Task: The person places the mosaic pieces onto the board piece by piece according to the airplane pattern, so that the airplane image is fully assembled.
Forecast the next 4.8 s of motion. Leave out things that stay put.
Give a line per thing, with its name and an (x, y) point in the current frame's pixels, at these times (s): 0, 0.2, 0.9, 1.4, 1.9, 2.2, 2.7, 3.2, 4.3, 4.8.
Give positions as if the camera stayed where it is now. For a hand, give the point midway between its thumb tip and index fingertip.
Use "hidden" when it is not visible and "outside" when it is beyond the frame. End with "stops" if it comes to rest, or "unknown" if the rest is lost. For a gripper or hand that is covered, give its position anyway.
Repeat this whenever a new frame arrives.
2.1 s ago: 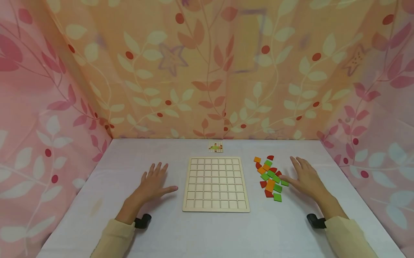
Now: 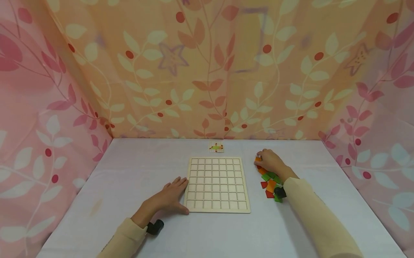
orange square mosaic piece: (258, 159) (259, 159) (255, 160) (248, 169) (243, 174) (240, 177) (239, 180) stops
right hand: (256, 161) (257, 161) (252, 163) (246, 171) (241, 177) (238, 180) (237, 183) (237, 183) (242, 172) (264, 156)

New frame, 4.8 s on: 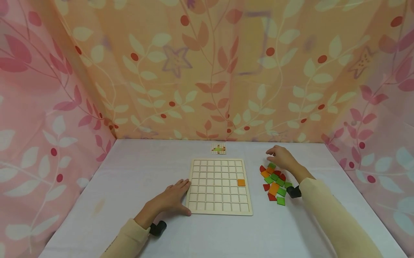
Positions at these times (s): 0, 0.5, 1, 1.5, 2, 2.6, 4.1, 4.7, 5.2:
red quarter-circle mosaic piece: (274, 160) (274, 159) (275, 159) (275, 159) (276, 159) (273, 161) (253, 167) (244, 170) (241, 173)
right hand: (266, 158) (274, 161) (273, 163) (273, 163) (272, 162) (269, 163) (250, 169) (241, 173) (238, 176)

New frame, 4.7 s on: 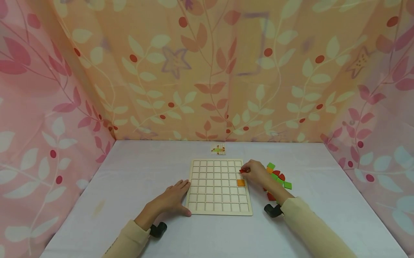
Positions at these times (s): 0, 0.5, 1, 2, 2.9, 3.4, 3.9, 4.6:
right hand: (240, 173) (238, 176) (237, 177) (250, 168) (266, 170) (260, 169) (256, 171) (255, 169)

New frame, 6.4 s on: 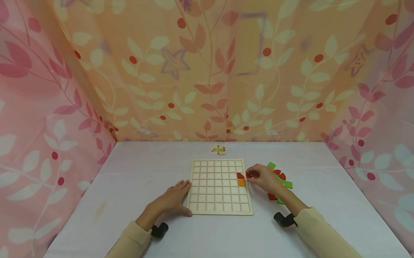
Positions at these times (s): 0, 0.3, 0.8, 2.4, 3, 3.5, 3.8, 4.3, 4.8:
red quarter-circle mosaic piece: (249, 175) (246, 177) (244, 180) (244, 190) stops
right hand: (246, 178) (243, 181) (241, 182) (241, 189) (243, 192) (241, 195) (240, 196) (240, 192) (240, 192)

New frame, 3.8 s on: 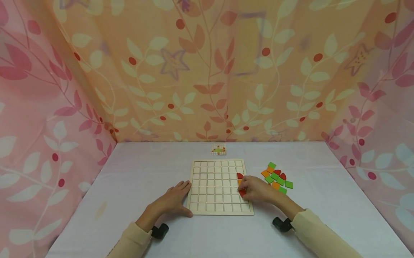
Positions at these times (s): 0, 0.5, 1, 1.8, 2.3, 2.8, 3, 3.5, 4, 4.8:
right hand: (240, 196) (240, 192) (240, 192) (246, 181) (255, 174) (264, 172) (264, 173) (262, 176) (261, 175) (259, 174)

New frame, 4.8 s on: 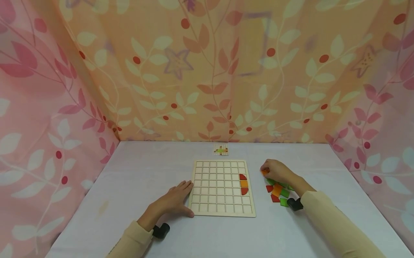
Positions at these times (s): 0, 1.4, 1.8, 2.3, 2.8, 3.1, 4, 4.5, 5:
orange square mosaic piece: (265, 171) (259, 172) (256, 175) (252, 175) (245, 177) (241, 179) (236, 182) stops
right hand: (262, 175) (255, 174) (253, 176) (249, 177) (241, 179) (238, 182) (232, 186) (232, 186) (253, 168)

